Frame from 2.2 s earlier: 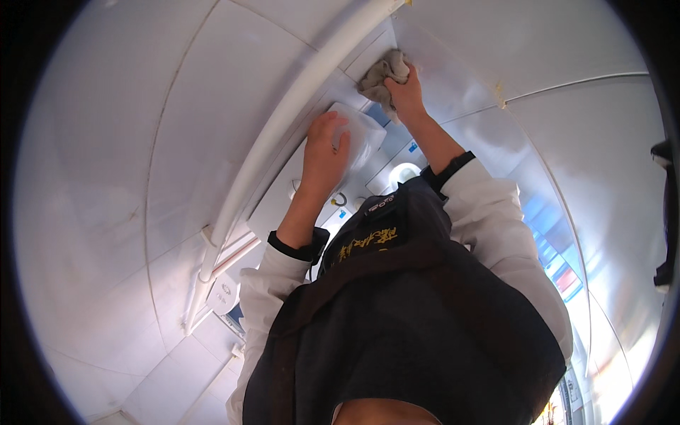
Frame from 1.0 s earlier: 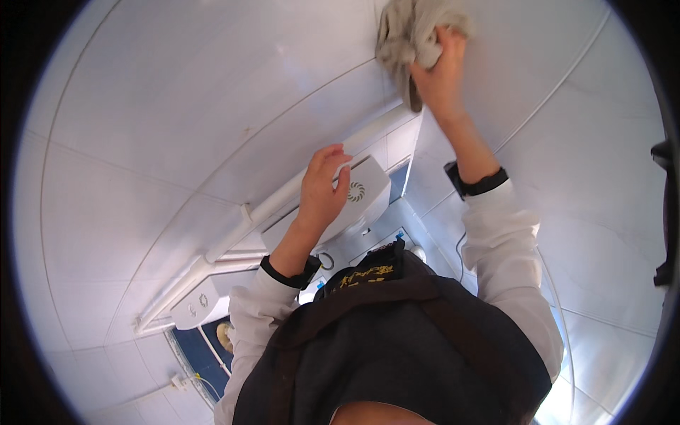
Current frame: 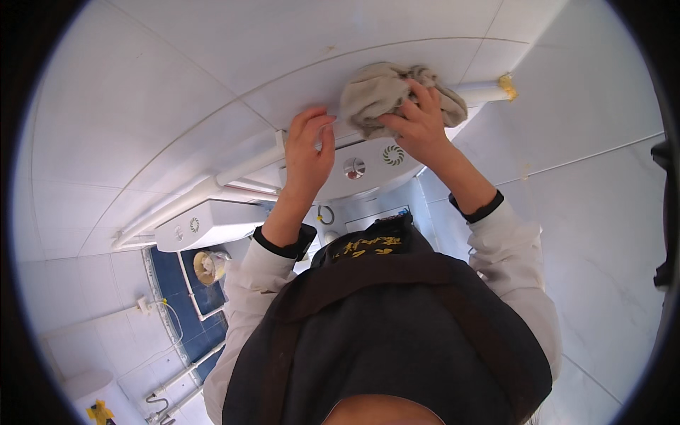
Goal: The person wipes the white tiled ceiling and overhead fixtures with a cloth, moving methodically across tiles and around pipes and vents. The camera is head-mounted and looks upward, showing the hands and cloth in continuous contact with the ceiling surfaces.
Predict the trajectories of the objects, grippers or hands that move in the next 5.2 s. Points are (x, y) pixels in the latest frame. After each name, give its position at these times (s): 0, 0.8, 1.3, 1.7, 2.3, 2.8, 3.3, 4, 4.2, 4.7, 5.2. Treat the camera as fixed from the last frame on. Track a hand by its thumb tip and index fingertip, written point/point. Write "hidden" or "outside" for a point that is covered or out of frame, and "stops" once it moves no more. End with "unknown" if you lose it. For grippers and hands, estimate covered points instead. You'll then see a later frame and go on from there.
gray-beige cleaning cloth: (397, 99) (324, 87) (258, 133) (167, 87) outside outside outside outside outside outside hidden
left hand: (326, 127)/(330, 119) (270, 147)/(245, 129) (231, 163)/(209, 162) (201, 173)/(180, 173) (171, 141)/(149, 124) (199, 61)/(153, 29) outside outside unknown
right hand: (397, 124)/(383, 117) (343, 107)/(328, 101) (265, 149)/(247, 151) (195, 107)/(174, 111) outside (338, 20)/(341, 13) (404, 11)/(400, 8) outside unknown

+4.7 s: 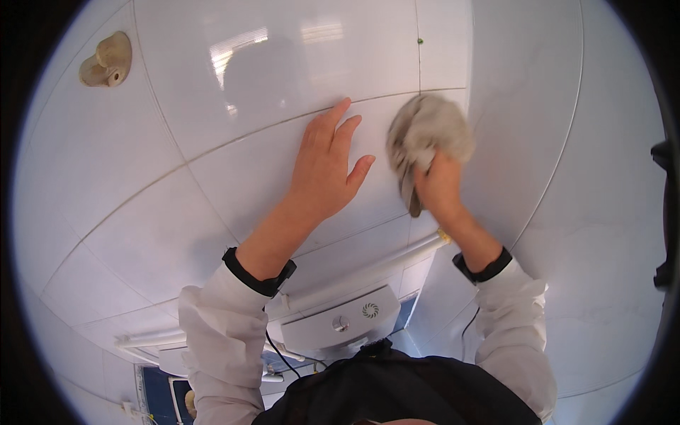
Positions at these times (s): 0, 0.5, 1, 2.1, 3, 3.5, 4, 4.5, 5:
gray-beige cleaning cloth: (427, 141) (391, 0) outside outside outside outside outside (452, 11) outside
left hand: (365, 157)/(357, 118) (273, 135)/(249, 101) (202, 136)/(173, 116) (220, 78)/(187, 49) (276, 34)/(244, 5) (336, 37)/(307, 3) (362, 49)/(340, 17) (338, 60)/(320, 25) (233, 100)/(209, 68)
right hand: (416, 157)/(422, 130) outside outside outside outside outside outside outside outside

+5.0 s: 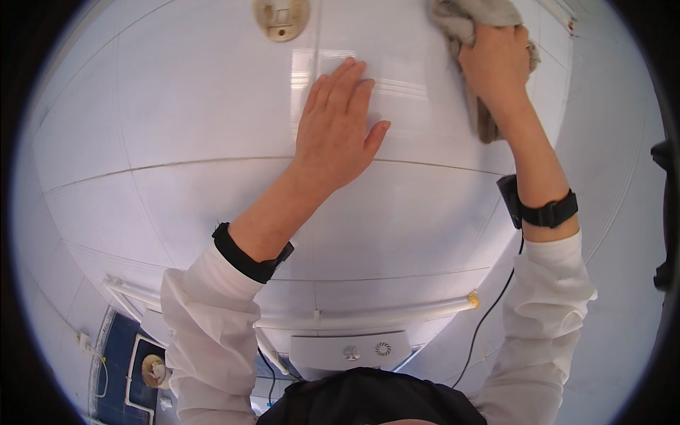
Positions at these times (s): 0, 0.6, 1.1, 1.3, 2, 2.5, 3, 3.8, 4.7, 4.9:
gray-beige cleaning cloth: (483, 45) outside outside (158, 68) (201, 87) (230, 148) (218, 119) (217, 126) (254, 120) (335, 142)
left hand: (376, 122)/(373, 85) (259, 111)/(245, 80) (189, 103)/(157, 79) (154, 109)/(127, 87) (150, 111)/(147, 72) (225, 171)/(169, 127) (249, 137)/(222, 93) (219, 151)/(191, 114) (269, 135)/(241, 87) (329, 173)/(329, 134)
right hand: (468, 49)/(469, 25) outside (192, 10)/outside (177, 76)/(155, 73) (234, 97)/(203, 80) (255, 164)/(235, 152) (240, 157)/(220, 95) (307, 169)/(275, 140) (385, 204)/(382, 166) (403, 213)/(405, 176)

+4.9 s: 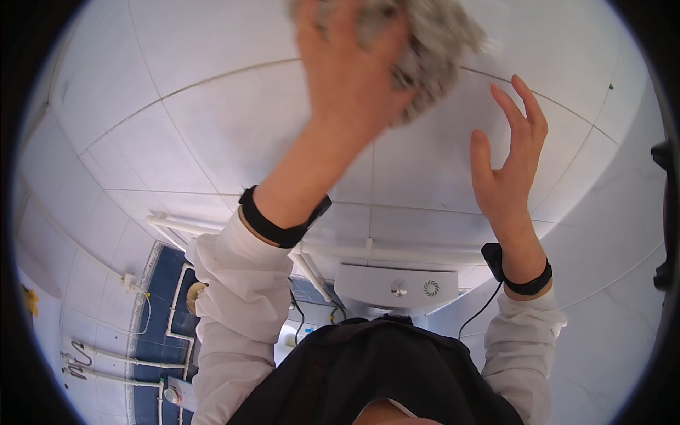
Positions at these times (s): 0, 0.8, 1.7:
gray-beige cleaning cloth: (404, 45) (394, 135) (295, 128)
left hand: (396, 80)/(398, 33) (390, 165)/(403, 151) (289, 154)/(295, 142)
right hand: (482, 136)/(489, 91) (457, 160)/(460, 126) (349, 160)/(343, 133)

